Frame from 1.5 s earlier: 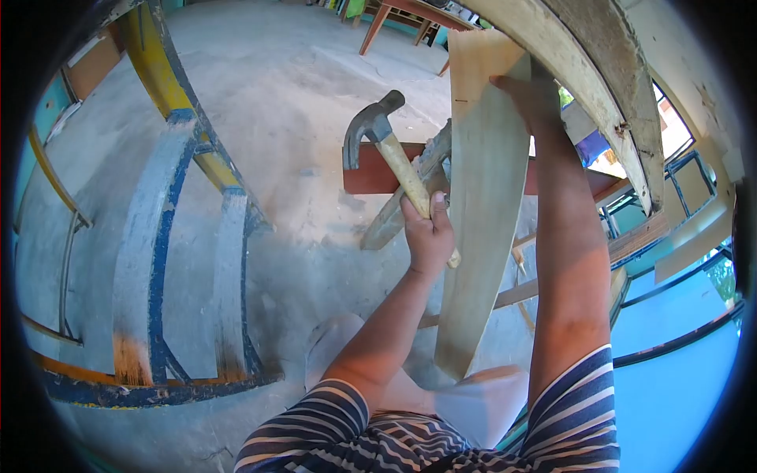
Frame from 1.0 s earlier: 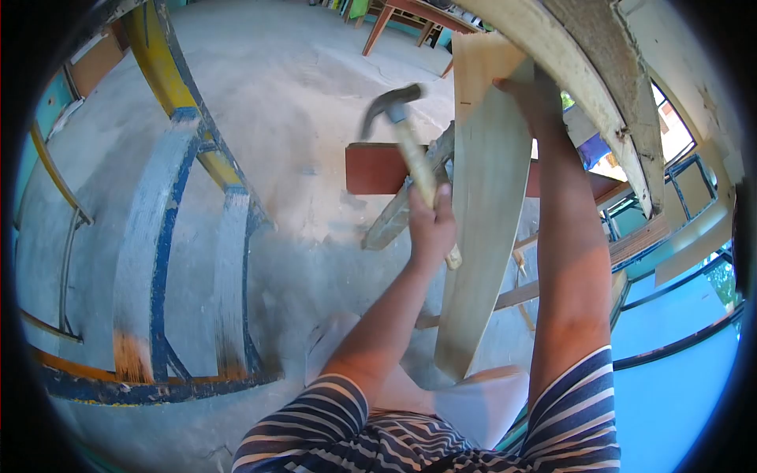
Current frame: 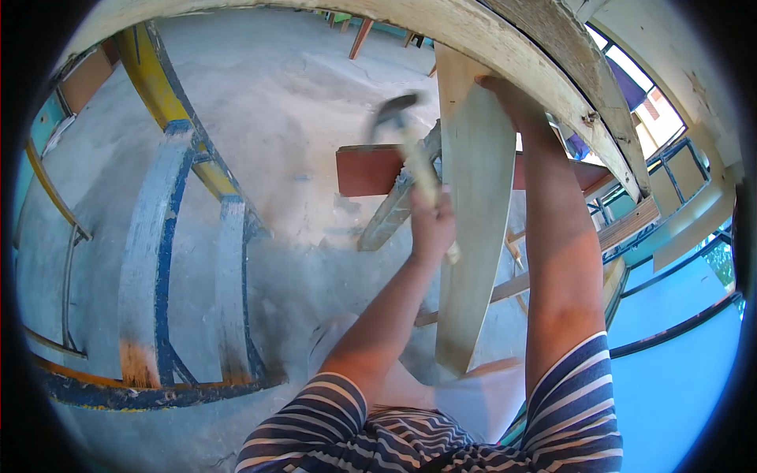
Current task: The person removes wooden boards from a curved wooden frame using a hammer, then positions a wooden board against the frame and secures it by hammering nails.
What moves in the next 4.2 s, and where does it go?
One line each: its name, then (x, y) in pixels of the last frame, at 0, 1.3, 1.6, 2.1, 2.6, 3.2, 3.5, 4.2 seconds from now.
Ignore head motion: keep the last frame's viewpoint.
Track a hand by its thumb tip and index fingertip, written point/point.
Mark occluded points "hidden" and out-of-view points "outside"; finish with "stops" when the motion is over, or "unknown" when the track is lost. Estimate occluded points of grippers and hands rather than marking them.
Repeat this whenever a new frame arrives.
claw hammer with wooden handle: (415, 160) (346, 207) (298, 269) (326, 289) stops
pale thin plywood board: (477, 201) (462, 218) (466, 222) (466, 240) (466, 233) (462, 232) (461, 227) (465, 292)
left hand: (444, 188)/(430, 179) (374, 233)/(360, 227) (318, 285)/(303, 281) (451, 310)/(438, 290) (454, 305)/(442, 287) (451, 308)/(440, 288) (449, 306)/(440, 287) (438, 320)/(430, 311)
right hand: (477, 72)/(499, 59) (488, 131)/(503, 96) (510, 298)/(525, 303) (500, 300)/(532, 288) (499, 303)/(533, 289) (486, 320)/(516, 293) (479, 316)/(520, 296) (530, 318)/(525, 311)

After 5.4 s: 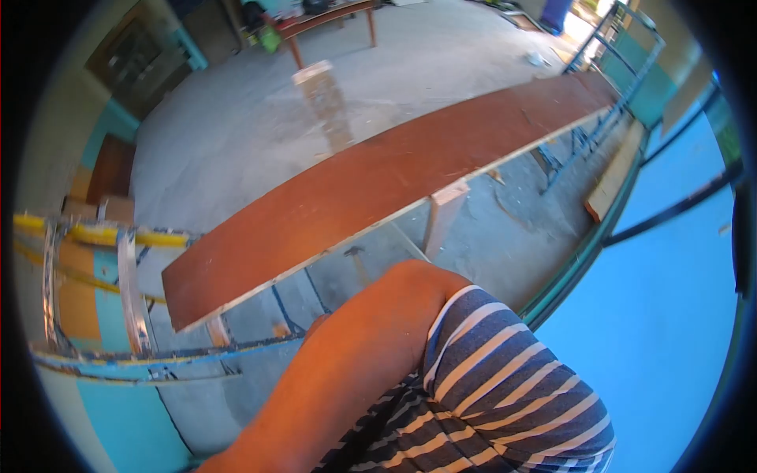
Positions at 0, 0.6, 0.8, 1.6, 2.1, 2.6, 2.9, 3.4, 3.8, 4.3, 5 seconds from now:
left hand: (325, 329)/(308, 320) (297, 396)/(282, 394) (273, 420)/(266, 423) (195, 426)/(195, 428) (190, 443)/(195, 450) (135, 369)/(134, 369) (126, 336)/(127, 336) (134, 236)/(132, 239) (176, 152)/(179, 147) (225, 119)/(223, 120) (367, 47)/(367, 48)
right hand: outside (225, 446)/(223, 442) (206, 458)/(204, 457) (132, 455)/(134, 456) (129, 396)/(130, 392) (140, 350)/(145, 348) (130, 306)/(136, 304) (157, 257)/(162, 262) (181, 266)/(180, 272) (263, 132)/(268, 139) (340, 112)/(336, 118)

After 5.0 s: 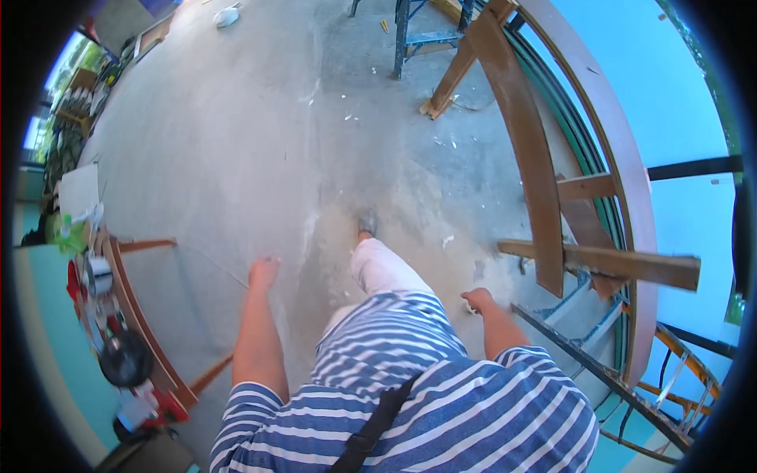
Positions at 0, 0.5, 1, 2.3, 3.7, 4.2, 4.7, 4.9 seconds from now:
small bunch of nails: (471, 307) hidden hidden (439, 185) hidden hidden (469, 143) (515, 190)
left hand: (278, 258)/(267, 258) (275, 161)/(271, 166) (286, 162)/(282, 163) (396, 139)/(395, 141) (366, 59)/(364, 61) (366, 82)/(367, 79) (435, 100)/(431, 101) (521, 188)/(514, 186)
right hand: (460, 298)/(469, 302) (404, 254)/(407, 261) (397, 279)/(401, 289) (439, 184)/(439, 186) (449, 257)/(452, 260) (458, 229)/(459, 232) (474, 143)/(470, 139) (516, 199)/(517, 188)

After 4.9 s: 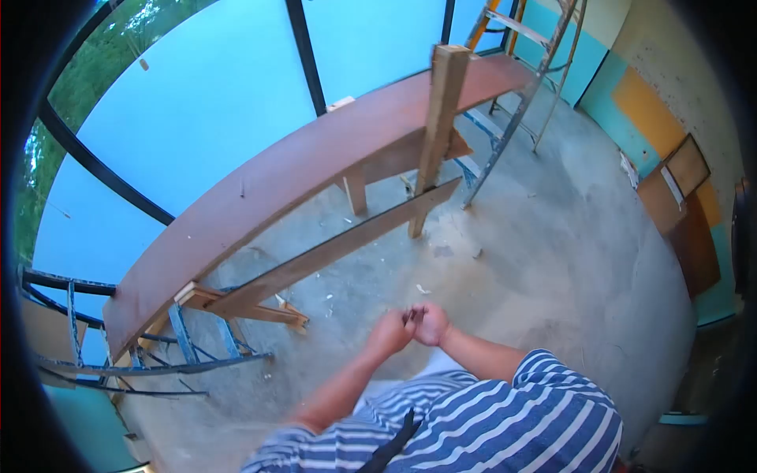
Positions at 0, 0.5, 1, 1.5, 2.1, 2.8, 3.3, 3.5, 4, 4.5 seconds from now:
small bunch of nails: (413, 316) (575, 236) hidden hidden hidden hidden hidden hidden hidden hidden
metal nail: hidden hidden (623, 180) (620, 129) (600, 73) (550, 35) (503, 18) (483, 16) (450, 20) (404, 31)
left hand: (416, 320)/(411, 319) (580, 241)/(576, 232) (622, 177)/(619, 179) (618, 125)/(616, 127) (599, 69)/(597, 71) (549, 32)/(548, 35) (503, 17)/(501, 20) (484, 15)/(482, 18) (455, 36)/(455, 39) (408, 40)/(410, 47)
right hand: (417, 306)/(408, 311) (580, 231)/(576, 228) (627, 184)/(626, 185) (622, 130)/(621, 133) (601, 75)/(600, 77) (552, 35)/(551, 36) (504, 18)/(504, 19) (484, 15)/(483, 17) (439, 18)/(438, 19) (404, 28)/(403, 30)

